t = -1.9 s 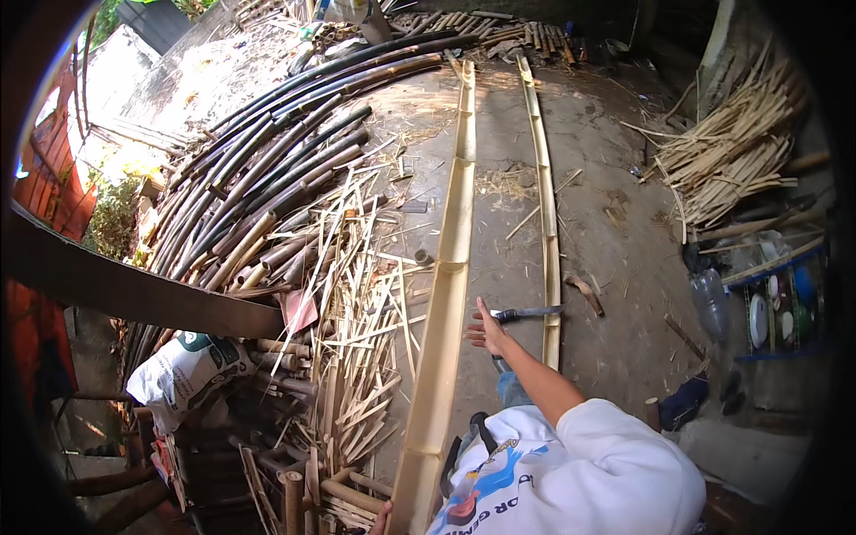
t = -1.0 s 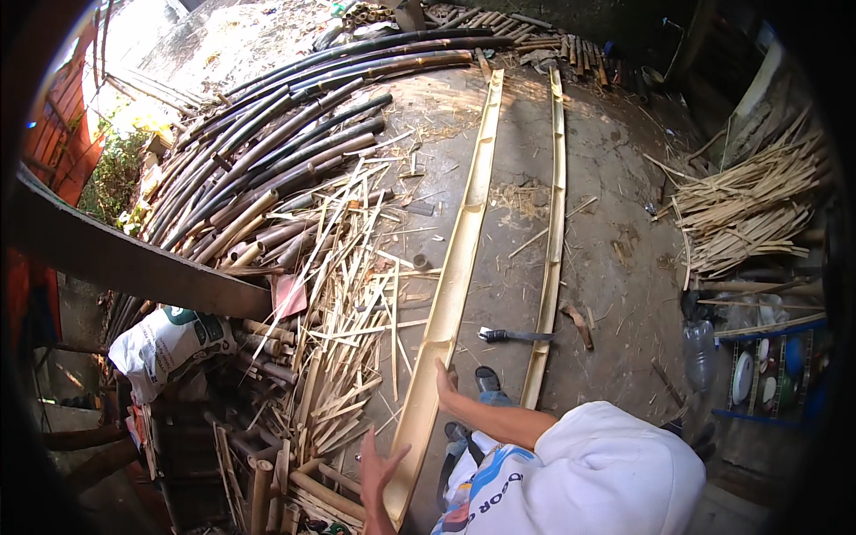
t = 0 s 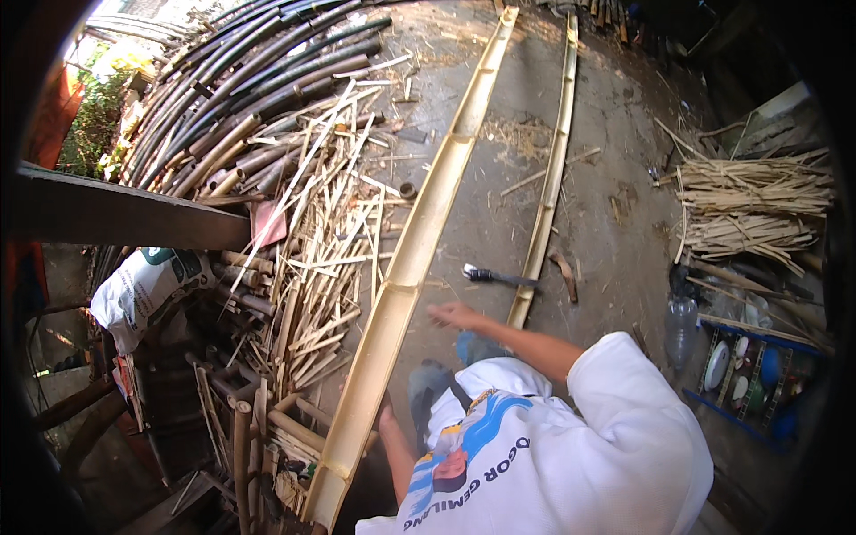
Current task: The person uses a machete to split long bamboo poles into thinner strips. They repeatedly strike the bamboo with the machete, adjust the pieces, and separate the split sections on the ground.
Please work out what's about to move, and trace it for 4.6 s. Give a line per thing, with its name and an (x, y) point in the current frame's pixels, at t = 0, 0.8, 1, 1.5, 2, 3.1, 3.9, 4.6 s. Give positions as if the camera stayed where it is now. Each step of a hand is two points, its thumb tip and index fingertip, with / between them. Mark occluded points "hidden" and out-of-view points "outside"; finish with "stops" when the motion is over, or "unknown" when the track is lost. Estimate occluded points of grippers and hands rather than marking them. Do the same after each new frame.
wide split bamboo half: (421, 234) (436, 265) (413, 280) (422, 268) (410, 284) (412, 282) (361, 262) (319, 255)
machete with black handle: (504, 278) (504, 278) (508, 280) (496, 266) (492, 285) (507, 267) (450, 262) (359, 289)
left hand: (342, 395)/(346, 378) (370, 414)/(376, 406) (371, 419)/(378, 412) (374, 411)/(381, 404) (372, 418)/(379, 411) (371, 415)/(377, 408) (301, 365)/(298, 350) (269, 334)/(268, 314)
right hand: (432, 302)/(431, 311) (486, 278)/(486, 289) (486, 270)/(487, 283) (483, 285)/(482, 296) (484, 306)/(485, 312) (484, 264)/(493, 263) (490, 295)/(495, 282) (451, 287)/(451, 275)

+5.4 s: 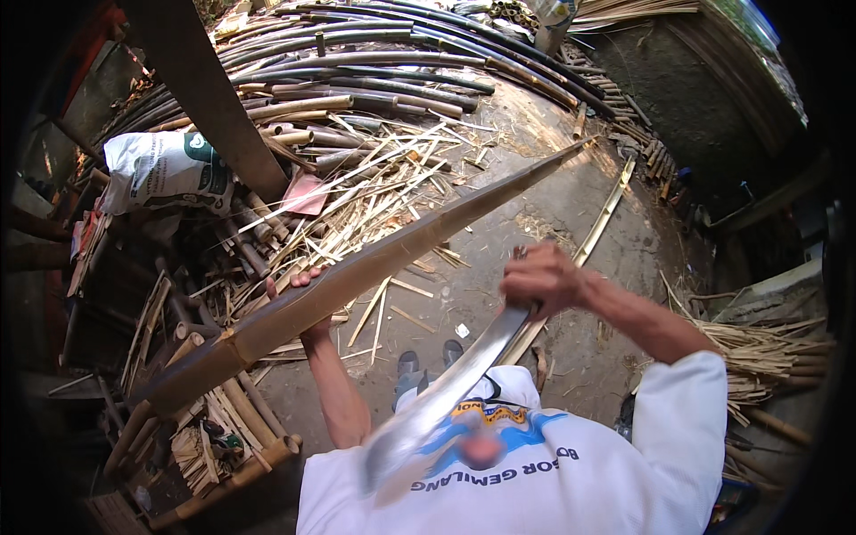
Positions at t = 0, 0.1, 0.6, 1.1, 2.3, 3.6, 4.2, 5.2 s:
wide split bamboo half: (388, 254) (386, 253) (390, 254) (345, 290) (328, 343) (335, 359) (393, 318) (462, 228)
machete with black handle: (461, 374) (464, 360) (471, 299) (476, 251) (307, 381) (337, 363) (400, 283) (597, 214)
left hand: (268, 284)/(293, 287) (274, 270)/(301, 277) (286, 272)/(307, 275) (211, 373)/(210, 346) (266, 400)/(261, 383) (271, 404)/(274, 386) (276, 412)/(277, 392) (325, 324)/(332, 307)
right hand: (516, 291)/(523, 281) (554, 237)/(559, 234) (590, 221)/(592, 212) (515, 305)/(521, 296) (343, 379)/(346, 363) (355, 330)/(353, 320) (440, 299)/(460, 300) (620, 248)/(586, 263)

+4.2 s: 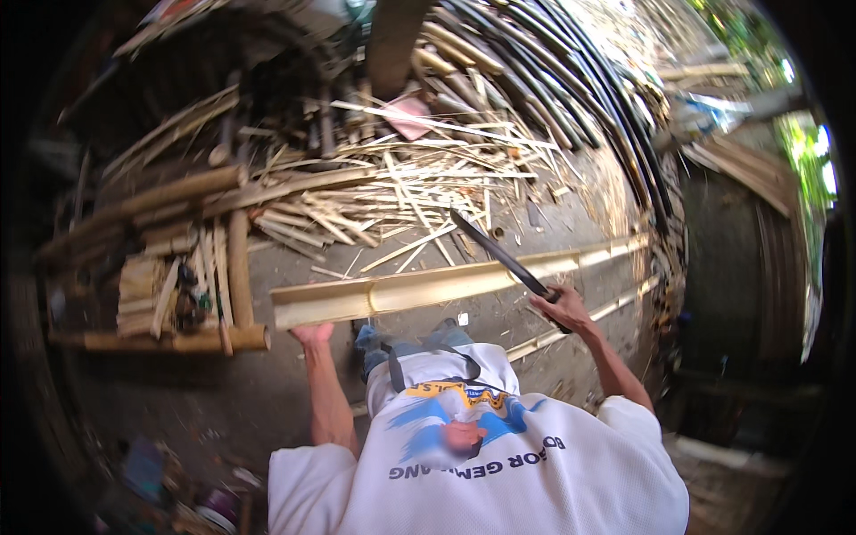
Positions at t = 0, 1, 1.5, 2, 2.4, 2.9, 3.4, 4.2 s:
wide split bamboo half: (461, 282) (536, 242) (580, 212) (571, 205) (589, 187) (600, 188) (642, 189) (612, 218)
machete with black handle: (508, 262) (646, 305) (665, 265) (643, 274) (655, 242) (656, 270) (650, 273) (628, 250)
left hand: (282, 305)/(297, 285) (404, 250)/(414, 238) (494, 184)/(508, 176) (497, 179)/(501, 173) (520, 139)/(520, 131) (546, 139)/(542, 130) (616, 116)/(629, 139) (554, 172)/(551, 157)
right hand: (539, 297)/(545, 305) (646, 338)/(622, 333) (661, 294)/(642, 289) (642, 283)/(644, 289) (655, 264)/(661, 261) (651, 271)/(655, 273) (677, 264)/(681, 258) (641, 241)/(625, 247)

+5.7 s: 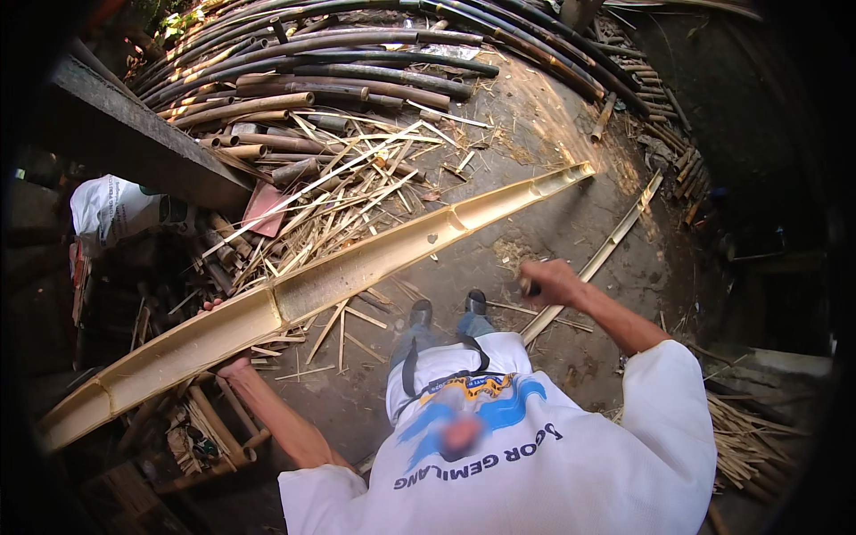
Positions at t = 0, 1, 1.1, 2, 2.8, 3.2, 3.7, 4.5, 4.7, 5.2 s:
wide split bamboo half: (368, 262) (386, 269) (388, 269) (397, 276) (399, 247) (400, 249) (411, 247) (480, 267) (476, 278) (525, 257)
machete with black handle: (527, 284) (487, 307) (480, 361) (565, 225) (612, 174) (556, 189) (552, 168) (574, 355) (568, 340) (547, 365)
left hand: (195, 333)/(201, 311) (181, 327)/(200, 345) (179, 328)/(200, 347) (201, 333)/(220, 345) (252, 305)/(264, 302) (262, 304)/(277, 302) (283, 315)/(297, 295) (369, 352)/(374, 334) (381, 351)/(384, 337) (385, 345)/(401, 337)
right hand: (523, 304)/(525, 286) (562, 297)/(567, 279) (555, 293)/(558, 273) (609, 237)/(616, 225) (540, 187)/(546, 192) (509, 193)/(512, 196) (504, 194)/(506, 199) (567, 375)/(569, 380) (561, 358)/(564, 363) (543, 382)/(547, 387)

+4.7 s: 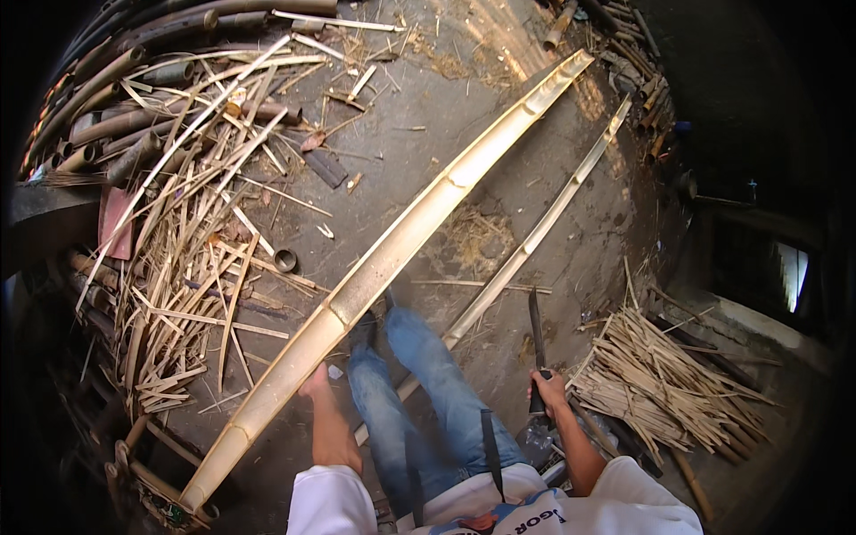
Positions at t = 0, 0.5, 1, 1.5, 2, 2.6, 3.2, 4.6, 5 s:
wide split bamboo half: (395, 251) (463, 210) (463, 210) (463, 210) (463, 210) (463, 210) (463, 210) (464, 175) (513, 142)
machete with black handle: (538, 345) (509, 375) (507, 397) (504, 410) (503, 393) (534, 364) (538, 212) (342, 180) (343, 203)
left hand: (289, 380)/(289, 356) (293, 367)/(311, 347) (303, 370)/(314, 387) (295, 311)/(301, 322) (333, 355)/(327, 361) (454, 288)/(424, 305) (543, 264)/(513, 271) (340, 221)/(324, 237) (330, 226)/(312, 242)
right hand: (530, 373)/(534, 377) (506, 401)/(511, 404) (503, 428)/(507, 429) (491, 433)/(492, 436) (496, 400)/(496, 404) (531, 363)/(526, 370) (516, 307)/(527, 279) (425, 191)/(431, 198) (450, 291)/(448, 293)

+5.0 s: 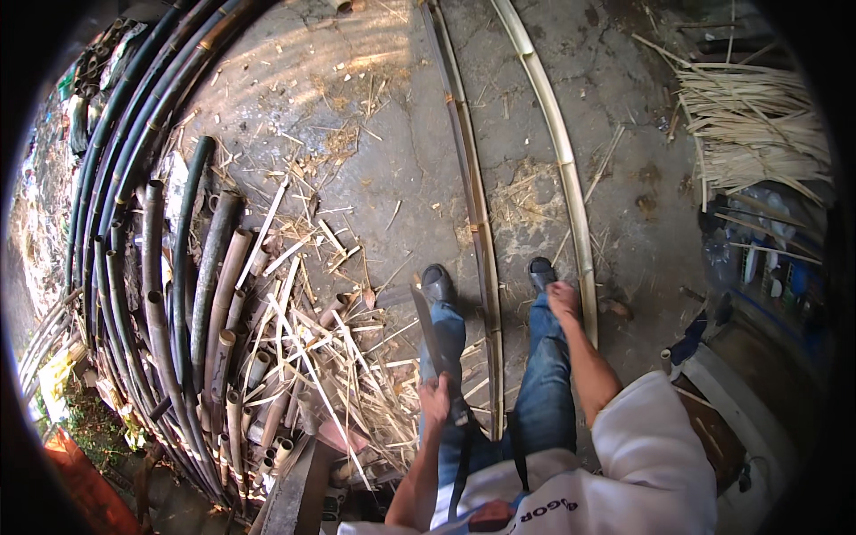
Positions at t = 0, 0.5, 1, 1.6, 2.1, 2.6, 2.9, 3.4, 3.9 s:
machete with black handle: (432, 345) (397, 336) (470, 298) (487, 138) (477, 124) (475, 129) (461, 89) (454, 144) (464, 130)
left hand: (442, 374)/(444, 381) (409, 350)/(413, 363) (504, 231)/(477, 216) (404, 264)/(375, 253) (374, 248)/(359, 237) (373, 249)/(359, 238) (376, 249)/(361, 239) (373, 249)/(357, 239) (371, 245)/(356, 236)
right hand: (548, 286)/(549, 286) (559, 317)/(552, 313) (525, 231)/(501, 244) (502, 161)/(516, 168) (485, 148)/(494, 156) (483, 154)/(493, 160) (456, 128)/(470, 131) (443, 153)/(452, 156) (477, 163)/(490, 152)

